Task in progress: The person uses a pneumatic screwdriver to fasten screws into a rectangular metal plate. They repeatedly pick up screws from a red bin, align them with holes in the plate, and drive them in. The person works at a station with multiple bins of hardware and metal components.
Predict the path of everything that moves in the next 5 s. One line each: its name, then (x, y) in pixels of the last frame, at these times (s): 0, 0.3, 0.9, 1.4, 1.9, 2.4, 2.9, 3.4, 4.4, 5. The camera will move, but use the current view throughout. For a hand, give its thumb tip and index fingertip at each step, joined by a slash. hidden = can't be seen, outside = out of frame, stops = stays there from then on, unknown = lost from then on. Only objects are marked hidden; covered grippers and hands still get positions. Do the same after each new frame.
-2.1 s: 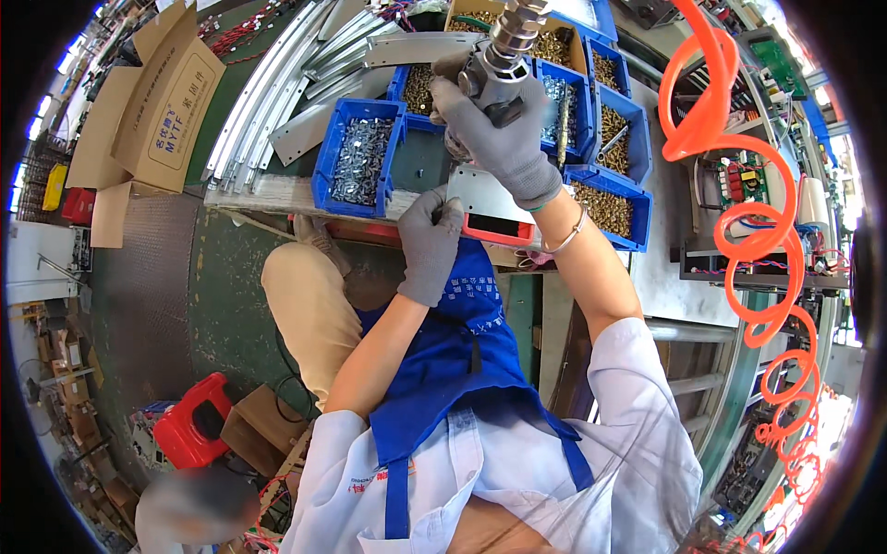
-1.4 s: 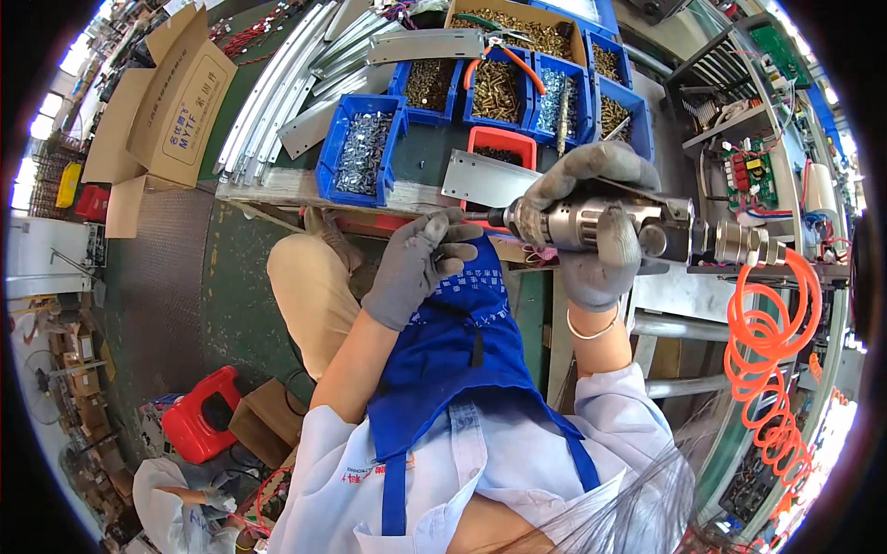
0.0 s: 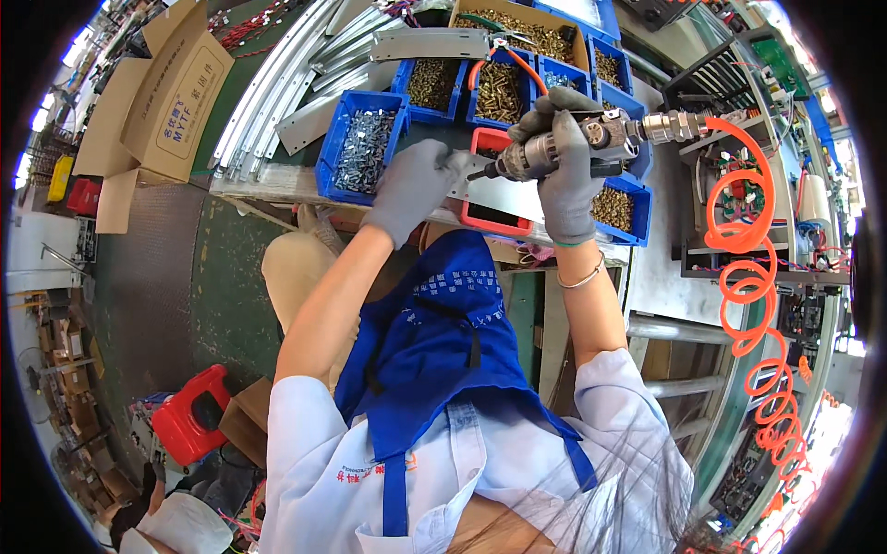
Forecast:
pneumatic screwdriver with orange air hose: (575, 143) (548, 133) (504, 110) (692, 336) (645, 326) (643, 329) (649, 337) (671, 340) (681, 287) (681, 279)
rectangular metal plate with holes: (496, 188) (493, 195) (488, 193) (493, 79) (429, 43) stops
rectangular metal plate with holes: (317, 118) (317, 118) (317, 118) (317, 118) (317, 118) (317, 109) (482, 119) (514, 187) (500, 185) (500, 185)
left hand: (457, 156)/(442, 154) (464, 168)/(453, 169) (470, 165)/(465, 166) (431, 55)/(425, 70) (373, 40)/(348, 43) (296, 114)/(288, 116) (401, 116)/(403, 110) (450, 159)/(472, 155) (536, 214)/(552, 206) (520, 192)/(528, 199)
right hand: (560, 115)/(556, 95) (497, 118)/(496, 97) (449, 126)/(447, 101) (684, 417)/(729, 325) (667, 342)/(668, 281) (654, 344)/(658, 284) (652, 354)/(645, 299) (687, 360)/(691, 299) (692, 314)/(709, 242) (704, 306)/(714, 236)

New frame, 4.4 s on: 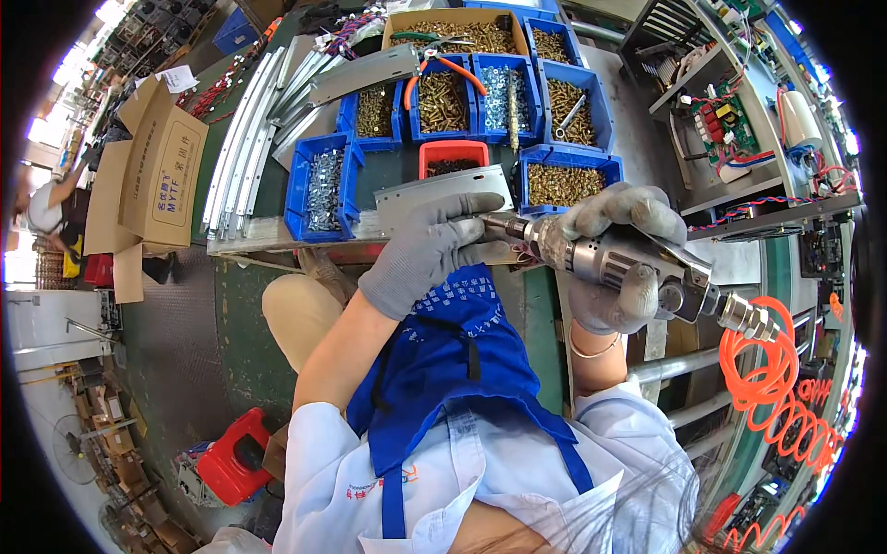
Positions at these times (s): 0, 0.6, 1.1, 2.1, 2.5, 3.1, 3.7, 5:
pneumatic screwdriver with orange air hose: (624, 263) (627, 253) (618, 182) (566, 109) (609, 307) (628, 315) (624, 262) (565, 130)
left hand: (479, 218)/(501, 205) (465, 198)/(480, 202) (493, 193)/(495, 174) (483, 195)/(489, 171) (323, 188)/(331, 171) (314, 164)/(322, 161) (441, 195)/(454, 201) (484, 197)/(493, 181)
right hand: (647, 292)/(648, 202) (664, 279)/(660, 193) (624, 152)/(614, 120) (522, 98)/(522, 79) (640, 324)/(660, 239) (659, 336)/(674, 262) (673, 290)/(677, 207) (522, 127)/(522, 114)

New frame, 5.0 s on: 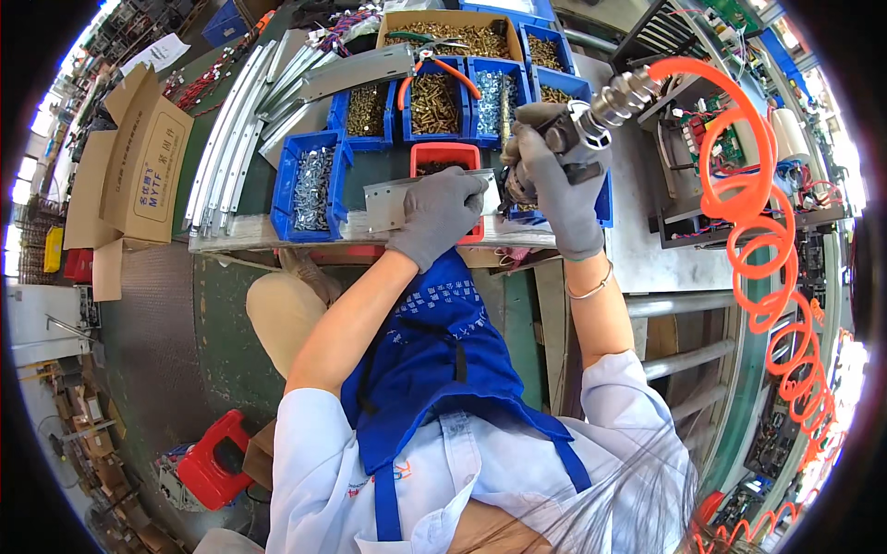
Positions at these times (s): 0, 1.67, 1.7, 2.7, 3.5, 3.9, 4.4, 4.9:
pneumatic screwdriver with orange air hose: (563, 138) (580, 186) (583, 184) (570, 159) (465, 128) (398, 108) (419, 114) (511, 251)
left hand: (474, 200)/(483, 185) (442, 214)/(451, 223) (442, 219)/(450, 229) (457, 205)/(458, 187) (413, 212)/(416, 222) (419, 212)/(417, 224) (416, 224)/(420, 217) (397, 264)/(412, 239)
right hand: (521, 133)/(522, 121) (633, 159)/(598, 117) (634, 154)/(597, 113) (583, 127)/(570, 112) (428, 115)/(424, 95) (355, 119)/(357, 109) (367, 124)/(366, 103) (510, 245)/(494, 180)

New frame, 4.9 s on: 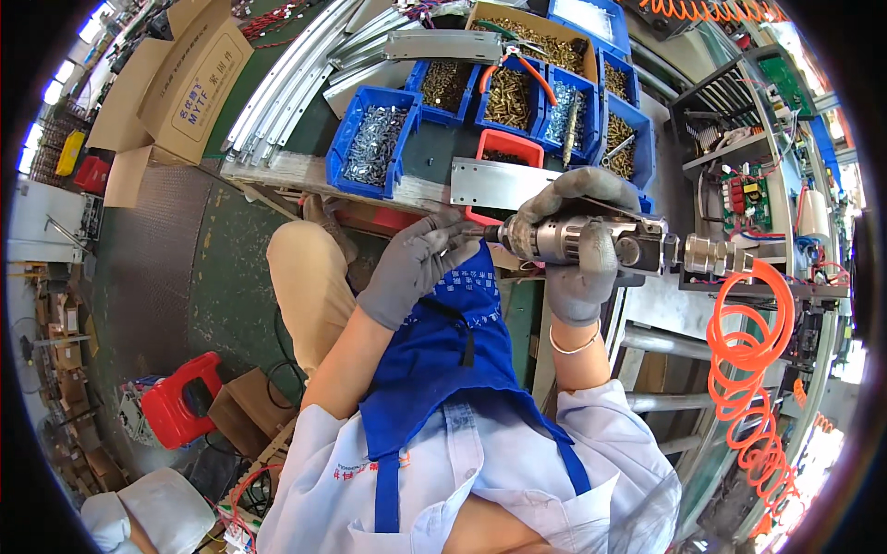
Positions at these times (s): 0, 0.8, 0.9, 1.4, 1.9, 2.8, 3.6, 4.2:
pneumatic screwdriver with orange air hose: (589, 242) (589, 241) (587, 238) (597, 201) (584, 159) (498, 119) (629, 327) (616, 317)
rectangular metal plate with holes: (506, 186) (506, 186) (506, 186) (506, 186) (506, 187) (505, 190) (451, 33) (459, 38)
left hand: (443, 237)/(462, 217) (444, 236)/(448, 222) (449, 234)/(453, 220) (464, 219)/(469, 202) (456, 171)/(441, 146) (470, 169)/(462, 172) (417, 13)/(414, 14) (335, 98)/(320, 97)
right hand: (595, 236)/(584, 177) (606, 232)/(606, 182) (605, 230)/(604, 178) (643, 177)/(621, 143) (586, 130)/(582, 112) (441, 139)/(448, 114) (635, 348)/(625, 285) (621, 320)/(620, 271)

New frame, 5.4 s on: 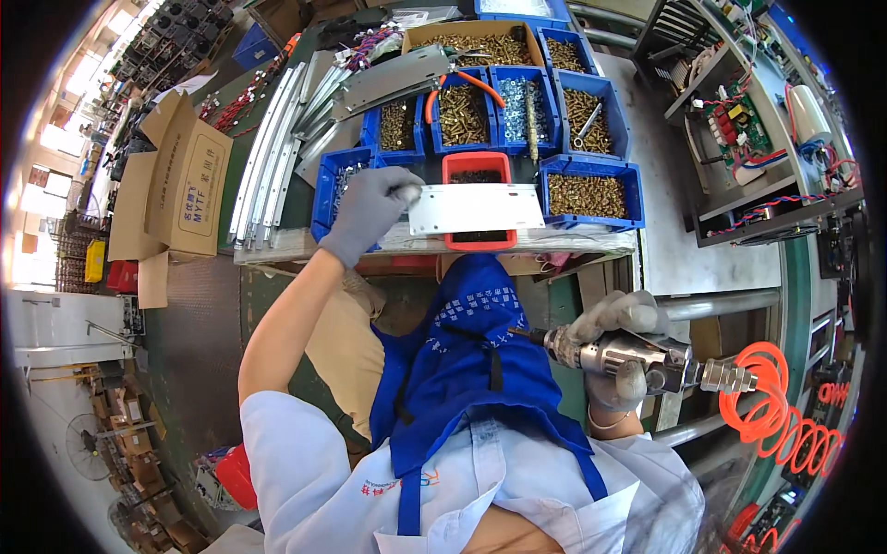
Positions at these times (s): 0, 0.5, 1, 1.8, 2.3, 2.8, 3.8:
pneumatic screwdriver with orange air hose: (631, 357) (618, 343) (617, 343) (617, 346) (639, 281) (643, 273) (595, 116)
left hand: (415, 196)/(417, 189) (359, 181)/(361, 171) (362, 211)/(366, 198) (317, 171)/(327, 166) (472, 211)/(488, 220) (490, 211)/(505, 217) (520, 213)/(520, 204)
right hand: (633, 380)/(617, 312) (637, 359)/(628, 294) (633, 360)/(624, 289) (637, 358)/(624, 292) (684, 310)/(680, 223) (683, 303)/(684, 220) (556, 109)/(554, 100)

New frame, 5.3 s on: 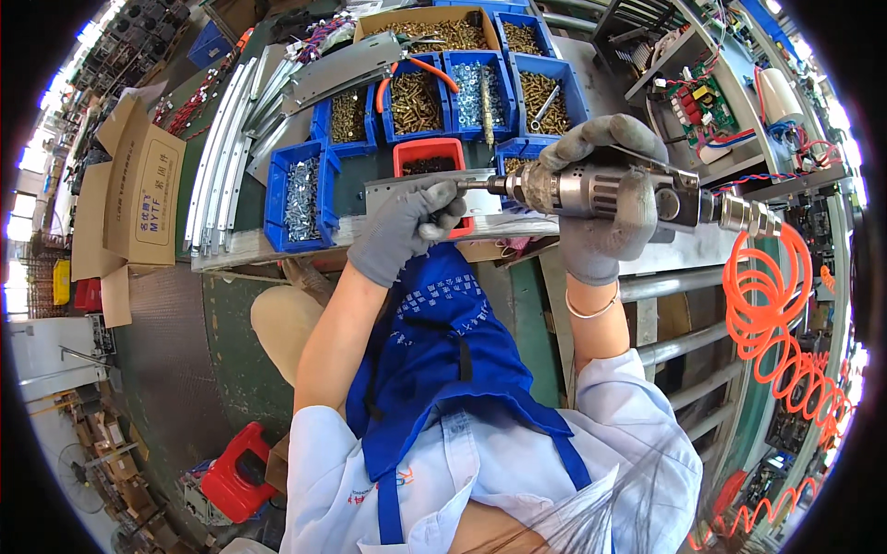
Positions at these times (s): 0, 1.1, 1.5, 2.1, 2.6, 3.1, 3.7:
pneumatic screwdriver with orange air hose: (610, 193) (575, 155) (554, 134) (596, 188) (550, 215) (534, 225) (550, 215)
left hand: (443, 184)/(459, 193) (472, 192)/(477, 183) (475, 192)/(478, 185) (439, 191)/(458, 175) (407, 207)/(426, 197) (407, 212)/(425, 199) (401, 215)/(422, 221)
right hand: (637, 174)/(622, 123) (542, 135)/(544, 115) (513, 128)/(510, 114) (620, 158)/(604, 104) (574, 208)/(562, 127) (563, 231)/(540, 139) (589, 198)/(564, 131)

